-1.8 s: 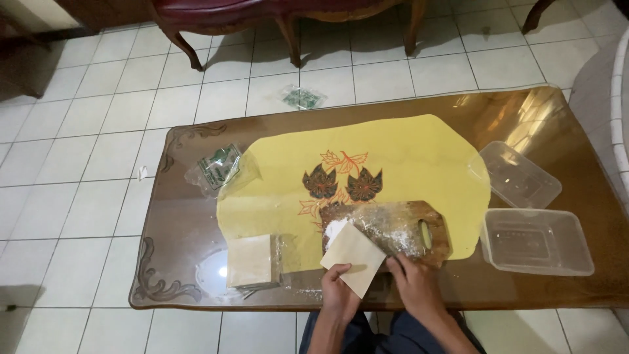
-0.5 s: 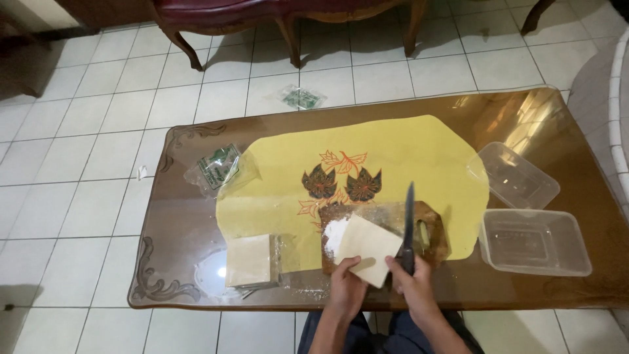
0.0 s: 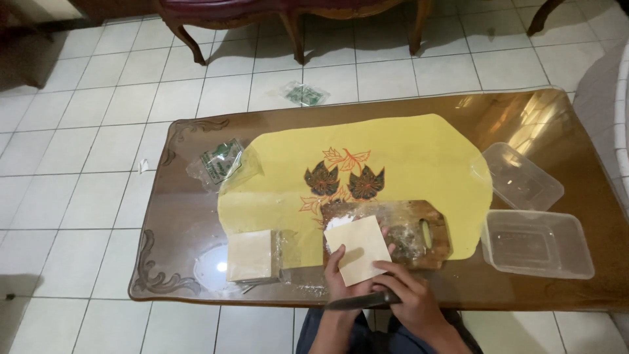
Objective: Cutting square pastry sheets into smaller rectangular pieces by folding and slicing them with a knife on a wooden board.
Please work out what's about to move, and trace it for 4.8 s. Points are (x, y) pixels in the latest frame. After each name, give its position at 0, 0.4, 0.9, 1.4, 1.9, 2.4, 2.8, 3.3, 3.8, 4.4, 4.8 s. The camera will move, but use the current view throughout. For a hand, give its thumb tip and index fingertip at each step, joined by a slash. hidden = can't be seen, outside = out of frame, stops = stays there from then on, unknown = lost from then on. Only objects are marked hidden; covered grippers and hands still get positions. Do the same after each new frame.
stack of square pastry sheets: (358, 250) (355, 250) (343, 249) (343, 248) (346, 245) (346, 245) (345, 245) (344, 245) (347, 247) (351, 247) (352, 248)
black-handled knife: (364, 301) (365, 271) (368, 250) (359, 262) (377, 244) (356, 261) (368, 251) (360, 255) (378, 245) (370, 252) (378, 244)
left hand: (343, 244)/(371, 225) (358, 266)/(367, 235) (348, 264)/(345, 243) (348, 262)/(346, 233) (349, 259)/(346, 239) (350, 263)/(345, 258) (351, 261)/(344, 239) (351, 261)/(341, 240) (349, 261)/(349, 247) (351, 256)/(344, 240) (352, 261)/(350, 245)
right hand: (377, 284)/(374, 279) (381, 285)/(382, 302) (384, 265)/(382, 271) (372, 275)/(374, 281) (386, 263)/(383, 271) (372, 277)/(374, 285) (383, 264)/(379, 277) (375, 268)/(376, 283) (390, 256)/(386, 271) (383, 264)/(379, 278) (390, 258)/(384, 265)

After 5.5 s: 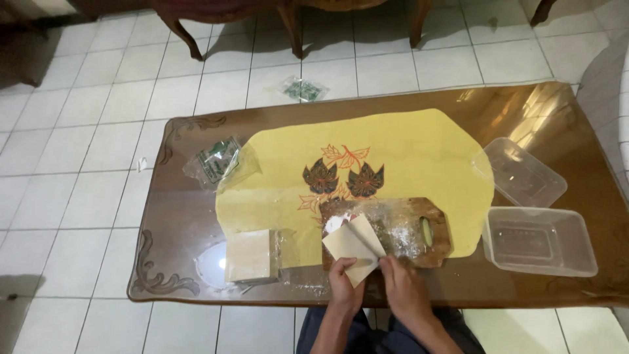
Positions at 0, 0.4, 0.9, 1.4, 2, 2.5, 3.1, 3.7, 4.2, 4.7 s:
left hand: (355, 261)/(355, 244) (354, 259)/(353, 246) (356, 260)/(355, 255) (355, 259)/(355, 252) (353, 257)/(355, 248) (354, 257)/(356, 246) (353, 259)/(358, 243) (347, 260)/(340, 238) (344, 258)/(331, 226) (344, 255)/(340, 241)
right hand: (383, 262)/(381, 267) (376, 267)/(380, 274) (383, 258)/(383, 268) (383, 255)/(389, 267) (385, 255)/(382, 266) (379, 261)/(382, 269) (384, 261)/(387, 267) (387, 263)/(391, 283) (388, 264)/(388, 280) (386, 270)/(386, 278)

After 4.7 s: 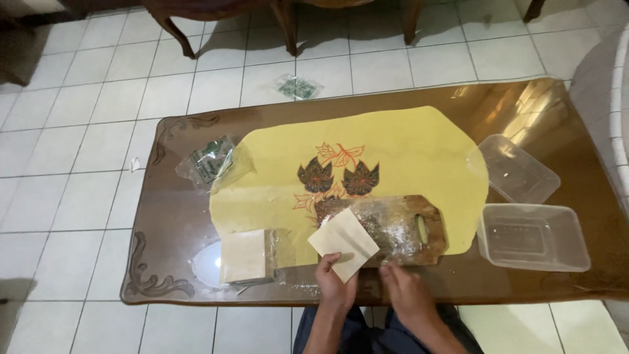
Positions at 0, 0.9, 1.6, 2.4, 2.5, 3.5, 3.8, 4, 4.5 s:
stack of square pastry sheets: (343, 244) (356, 249) (362, 247) (361, 249) (358, 250) stops
black-handled knife: (368, 256) (397, 238) (367, 271) (365, 264) (379, 247) (376, 249) (377, 245) (381, 243) (368, 256)
left hand: (340, 254)/(336, 241) (349, 252)/(351, 241) (348, 258)/(359, 234) (355, 258)/(362, 223) (354, 258)/(361, 225) (354, 258)/(357, 242) (354, 258)/(359, 244) (354, 259)/(360, 244) (350, 259)/(355, 240)
right hand: (383, 269)/(383, 276) (402, 248)/(395, 254) (365, 293)/(372, 301) (374, 276)/(380, 284) (386, 259)/(387, 270) (381, 257)/(383, 269) (382, 257)/(382, 272) (386, 251)/(395, 249) (376, 268)/(386, 282)

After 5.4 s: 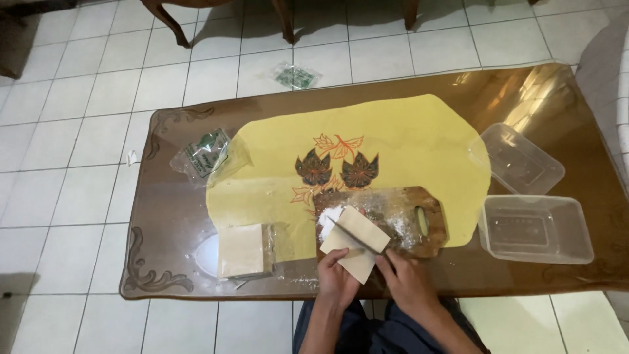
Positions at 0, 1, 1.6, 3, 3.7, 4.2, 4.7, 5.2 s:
stack of square pastry sheets: (355, 244) (358, 235) (345, 231) (328, 245) (286, 260) (291, 262) (297, 259) (295, 257)
black-handled knife: (368, 248) (396, 214) (357, 250) (393, 233) (414, 252) (417, 253) (395, 244) (371, 245)
left hand: (349, 249)/(352, 227) (351, 238)/(356, 227) (348, 252)/(347, 240) (328, 258)/(326, 243) (276, 269)/(273, 257) (283, 271)/(280, 255) (288, 269)/(285, 255) (284, 266)/(285, 250)
right hand: (377, 258)/(383, 269) (390, 224)/(399, 237) (372, 262)/(377, 270) (401, 249)/(401, 263) (418, 280)/(419, 256) (421, 283)/(422, 258) (399, 276)/(399, 252) (376, 275)/(373, 251)

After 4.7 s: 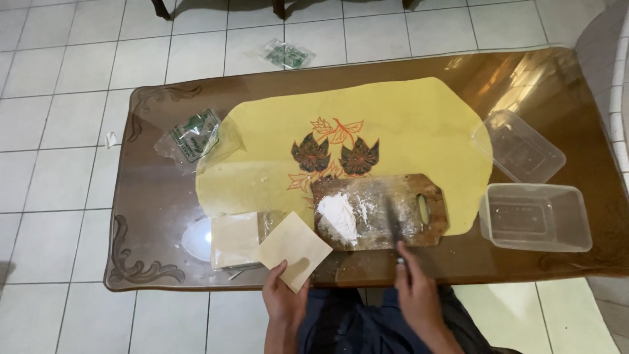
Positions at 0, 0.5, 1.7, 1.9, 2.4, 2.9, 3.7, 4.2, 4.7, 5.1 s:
stack of square pastry sheets: (294, 251) (293, 248) (295, 252) (298, 253) (302, 250) (303, 249) (304, 247) (295, 252) (361, 226) (398, 211)
black-handled knife: (395, 234) (370, 235) (379, 217) (373, 232) (381, 238) (410, 238) (396, 254) (379, 248) (429, 239) (446, 237)
left hand: (285, 262)/(281, 246) (282, 259)/(282, 241) (282, 261)/(283, 245) (286, 261)/(288, 246) (290, 258)/(292, 241) (289, 258)/(292, 241) (288, 257)/(294, 237) (284, 259)/(284, 241) (356, 233)/(350, 225) (388, 230)/(375, 198)
right hand: (399, 267)/(399, 243) (376, 266)/(373, 241) (387, 249)/(384, 221) (381, 263)/(378, 236) (389, 270)/(386, 244) (417, 274)/(416, 246) (403, 291)/(401, 262) (385, 284)/(383, 256) (433, 275)/(438, 247) (449, 272)/(454, 244)

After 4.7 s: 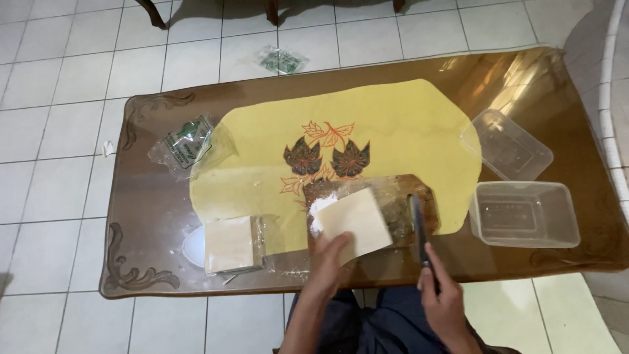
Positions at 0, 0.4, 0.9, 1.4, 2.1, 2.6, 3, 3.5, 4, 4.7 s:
stack of square pastry sheets: (354, 226) (390, 211) stops
black-handled knife: (422, 238) (438, 235) (391, 216) (385, 211) (386, 212) (386, 216) (386, 219) (387, 230) (387, 235) (388, 247)
left hand: (348, 234)/(343, 226) (379, 230)/(367, 198) (381, 230)/(386, 199) (386, 218)/(382, 198) (385, 220)/(383, 197) (384, 222)/(383, 198) (382, 225)/(381, 196) (386, 234)/(381, 195) (385, 242)/(381, 197) (378, 238)/(381, 198)
right hand: (426, 273)/(430, 246) (441, 270)/(446, 242) (396, 245)/(397, 216) (387, 247)/(389, 217) (383, 252)/(388, 219) (386, 257)/(390, 223) (387, 262)/(391, 228) (385, 268)/(393, 236) (384, 276)/(392, 242) (386, 290)/(392, 254)

